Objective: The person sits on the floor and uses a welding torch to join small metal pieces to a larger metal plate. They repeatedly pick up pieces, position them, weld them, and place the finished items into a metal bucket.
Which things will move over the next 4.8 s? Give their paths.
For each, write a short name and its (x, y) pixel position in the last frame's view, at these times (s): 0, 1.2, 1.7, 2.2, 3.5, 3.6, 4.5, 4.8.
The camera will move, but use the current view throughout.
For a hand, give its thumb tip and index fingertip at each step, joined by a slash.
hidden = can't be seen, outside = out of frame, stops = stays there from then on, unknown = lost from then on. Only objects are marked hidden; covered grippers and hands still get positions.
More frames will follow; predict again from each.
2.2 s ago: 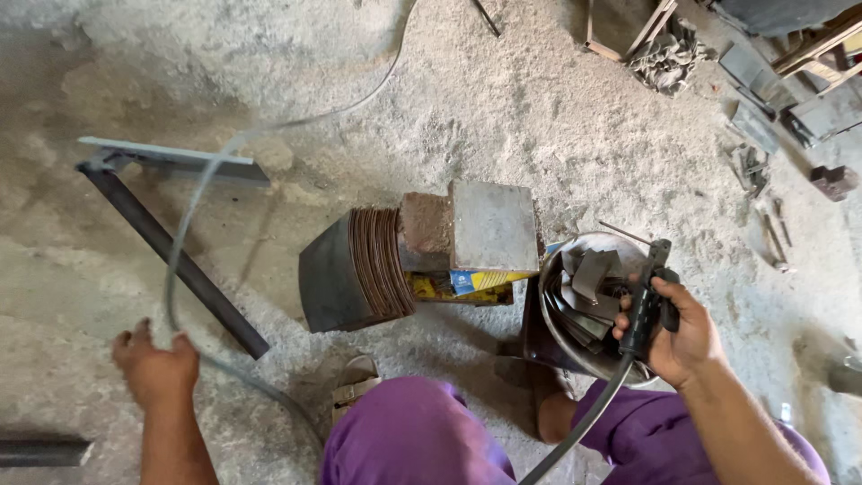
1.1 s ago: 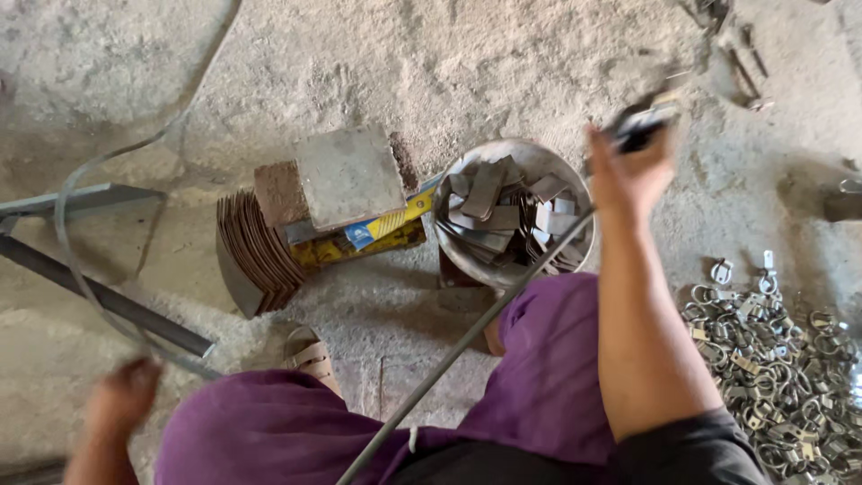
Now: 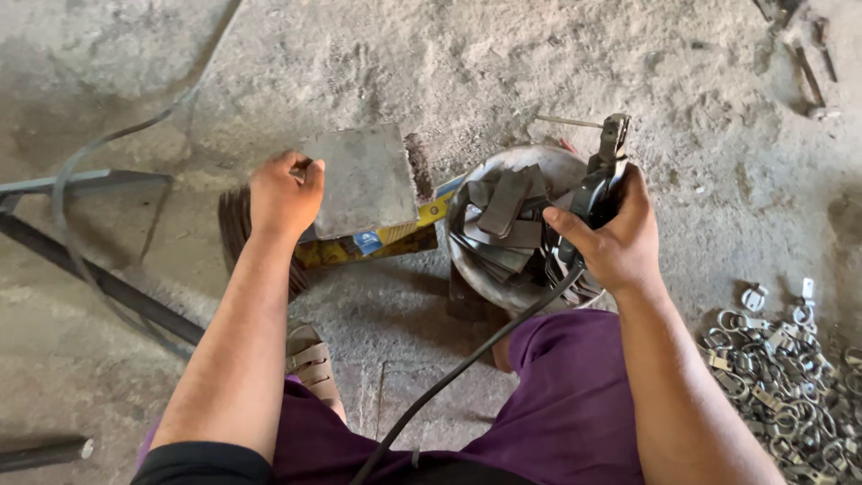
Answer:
black welding torch (electrode holder): (597, 186) (566, 201) (552, 198) (543, 209) (542, 211) (544, 209) (537, 196) (547, 200)
flat metal ground bar on a cable: hidden hidden hidden hidden hidden hidden (171, 79) outside
large curved steel plate: hidden (233, 266) (232, 266) (220, 264) hidden hidden (269, 270) (269, 270)
left hand: (317, 167)/(310, 168) (274, 292)/(244, 275) (288, 309)/(237, 272) (281, 319)/(229, 265) (144, 115)/(192, 108) (132, 106)/(177, 97) (157, 72)/(166, 73) outside
right hand: (548, 212)/(593, 180) (531, 227)/(564, 198) (518, 231)/(547, 190) (509, 239)/(537, 192) (512, 241)/(541, 195) (513, 239)/(546, 202) (508, 235)/(540, 183) (515, 239)/(551, 186)

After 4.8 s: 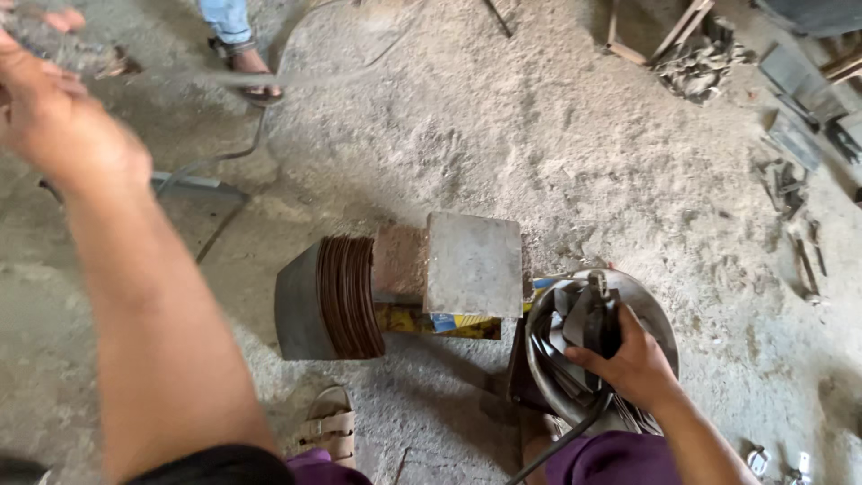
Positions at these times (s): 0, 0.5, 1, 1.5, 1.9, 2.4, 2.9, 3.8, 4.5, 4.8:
black welding torch (electrode holder): (601, 323) (590, 321) (569, 298) (498, 243) (448, 238) (444, 245) (451, 244) (481, 247) (516, 253) (516, 257)
flat metal ground bar on a cable: (74, 54) (276, 155) (372, 203) (380, 220) (384, 225) (382, 226) (385, 226) (401, 213) (420, 228) (419, 234)
left hand: (1, 37)/(39, 36) (368, 203)/(380, 194) (360, 212)/(375, 199) (371, 222)/(373, 216) (363, 226)/(375, 220) (365, 225)/(377, 219) (370, 220)/(379, 220) (383, 215)/(402, 206) (399, 227)/(417, 223) (395, 231)/(415, 227)
right hand: (567, 353)/(600, 308) (562, 355)/(598, 305) (537, 330)/(566, 288) (465, 271)/(508, 227) (416, 269)/(452, 209) (426, 266)/(440, 246) (433, 276)/(462, 238) (460, 278)/(495, 236) (501, 282)/(529, 238) (500, 286)/(526, 244)

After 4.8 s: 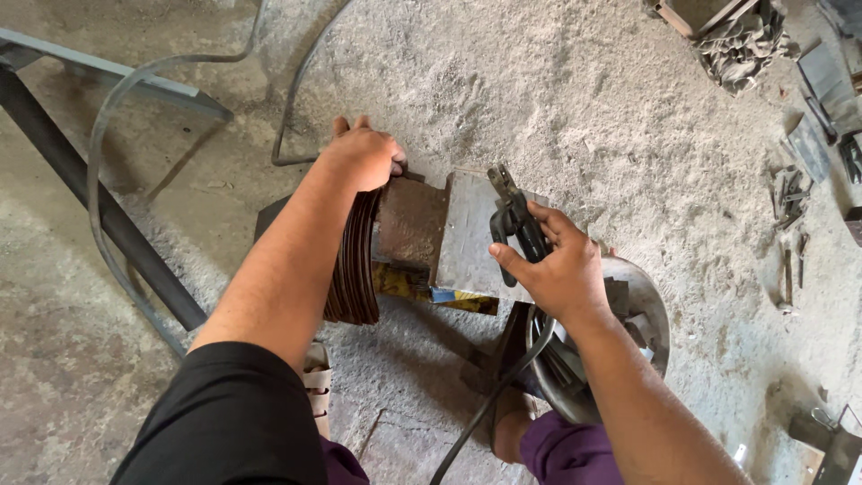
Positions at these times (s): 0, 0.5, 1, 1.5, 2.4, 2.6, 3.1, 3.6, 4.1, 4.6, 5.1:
black welding torch (electrode holder): (517, 222) (502, 222) (479, 225) (473, 224) (460, 229) (487, 215) (510, 208) (467, 219) stops
flat metal ground bar on a cable: (407, 175) (402, 171) (399, 169) (395, 168) (393, 164) (392, 163) (396, 164) (397, 163) (397, 162) (394, 162) (388, 161)
left hand: (380, 167)/(403, 166) (385, 162)/(401, 162) (393, 159)/(395, 155) (393, 157)/(393, 154) (388, 145)/(385, 136) (392, 148)/(388, 139) (395, 154)/(390, 146) (394, 151)/(391, 144) (384, 153)/(390, 148) (392, 151)/(390, 145) (353, 142)/(363, 121)
right hand: (495, 251)/(529, 208) (480, 255)/(514, 210) (455, 262)/(490, 212) (450, 262)/(485, 212) (436, 267)/(473, 211) (459, 246)/(502, 193) (483, 242)/(525, 193) (446, 257)/(476, 203) (442, 259)/(473, 206) (444, 248)/(479, 208) (444, 245)/(469, 203)

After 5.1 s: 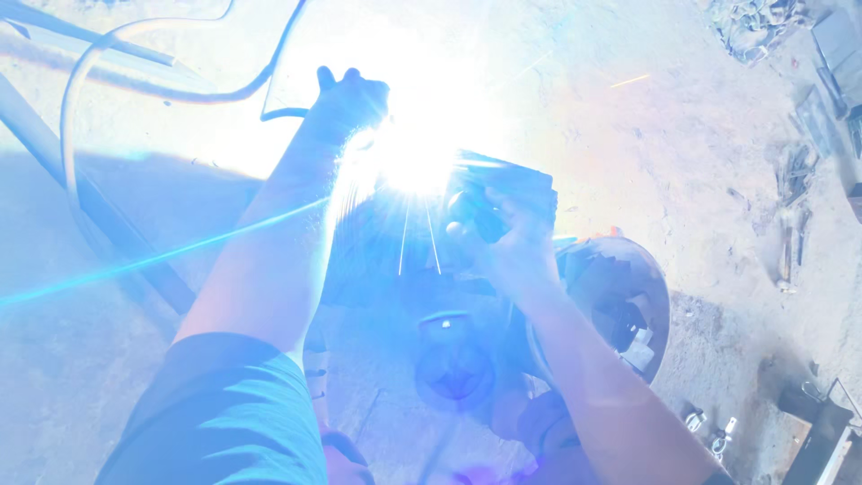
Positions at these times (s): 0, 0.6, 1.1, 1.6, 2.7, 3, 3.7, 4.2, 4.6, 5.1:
black welding torch (electrode holder): (471, 209) (466, 208) (471, 200) (464, 203) (471, 194) (463, 197) (456, 197) (464, 193) (471, 190) (474, 192)
left hand: (366, 125)/(377, 104) (365, 136)/(371, 125) (389, 142)/(391, 133) (386, 134)/(395, 129) (394, 135)/(396, 125) (396, 134)/(395, 127) (374, 129)/(387, 127) (377, 127)/(387, 130) (393, 134)/(395, 124) (396, 135)/(396, 126)
right hand: (452, 231)/(480, 190) (445, 248)/(479, 188) (449, 237)/(486, 184) (445, 242)/(477, 190) (448, 231)/(485, 180) (442, 235)/(478, 183) (435, 234)/(470, 178) (436, 226)/(468, 170) (446, 226)/(485, 176) (450, 228)/(489, 179)

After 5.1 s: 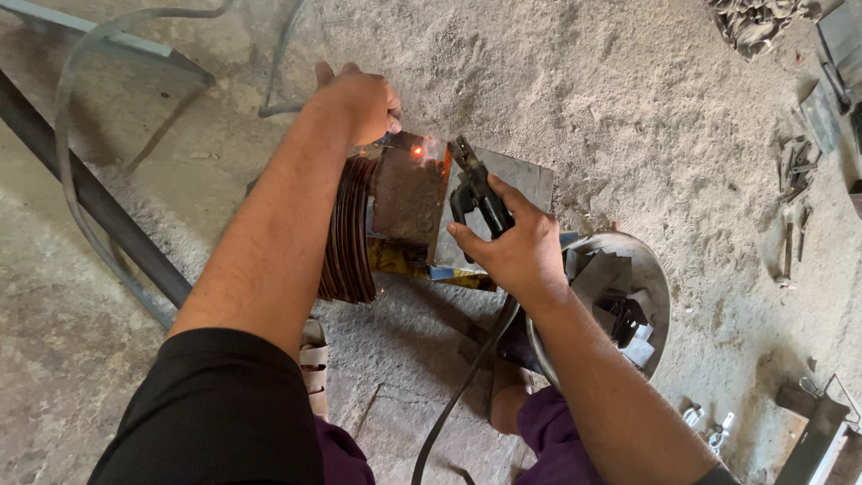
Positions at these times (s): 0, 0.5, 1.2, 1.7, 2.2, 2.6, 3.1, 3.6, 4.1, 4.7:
black welding torch (electrode holder): (477, 191) (478, 192) (463, 198) (461, 199) (465, 202) (459, 199) (471, 207) (592, 204) (600, 225) (602, 221)
flat metal ground bar on a cable: (400, 140) (400, 142) (388, 138) (387, 138) hidden hidden hidden (379, 104) stops
large curved steel plate: hidden hidden (295, 270) (295, 270) (295, 270) (295, 270) (295, 270) (295, 270) (295, 270) (260, 234)
left hand: (392, 129)/(392, 119) (383, 144)/(388, 123) (356, 152)/(371, 122) (349, 143)/(369, 120) (334, 130)/(365, 114) (334, 121)/(360, 104) (338, 119)/(354, 96) (318, 82)/(323, 49) (262, 189)/(221, 159) (260, 190)/(226, 155)
right hand: (453, 229)/(492, 177) (453, 231)/(493, 178) (439, 238)/(473, 182) (439, 241)/(471, 183) (439, 236)/(476, 178) (435, 238)/(471, 178) (440, 231)/(480, 170) (647, 178)/(575, 169) (634, 230)/(578, 218) (631, 224)/(582, 212)

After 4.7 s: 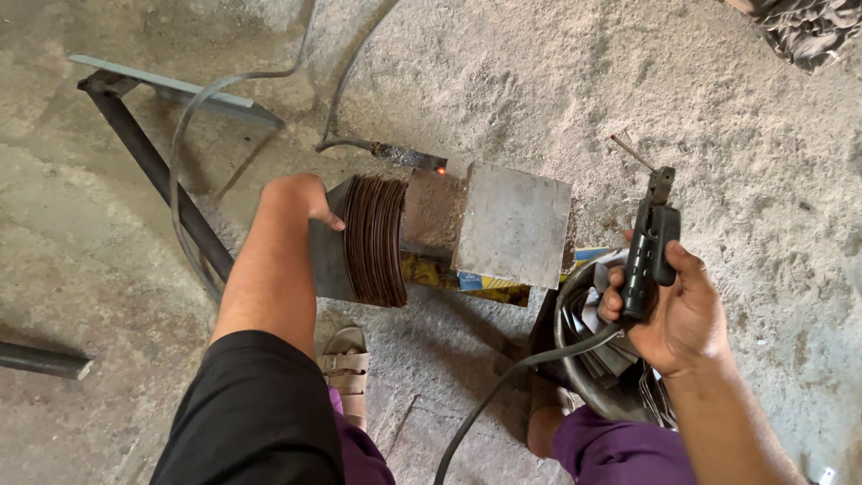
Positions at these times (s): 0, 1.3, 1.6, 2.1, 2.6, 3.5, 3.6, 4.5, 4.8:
black welding torch (electrode holder): (649, 247) (734, 255) (742, 267) (764, 281) (757, 275) (726, 267) (731, 270) (799, 293) (799, 289)
large curved steel plate: (330, 247) (289, 175) (548, 170) (576, 218) (554, 197) (522, 182) stops
small rectangular metal piece: hidden hidden hidden hidden hidden hidden hidden (571, 243) (547, 233)
left hand: (338, 231)/(313, 204) (211, 149)/(186, 138) (386, 61)/(373, 42) (450, 218)/(484, 191) (458, 226)/(485, 206) (465, 228)/(481, 207) (462, 225)/(484, 205) (549, 271)/(542, 258) (541, 268)/(530, 265)
right hand: (679, 247)/(629, 239) (750, 265)/(721, 261) (759, 271)/(724, 272) (769, 292)/(745, 273) (754, 290)/(735, 275) (725, 278)/(706, 267) (730, 280)/(710, 270) (810, 312)/(769, 276) (812, 303)/(776, 273)

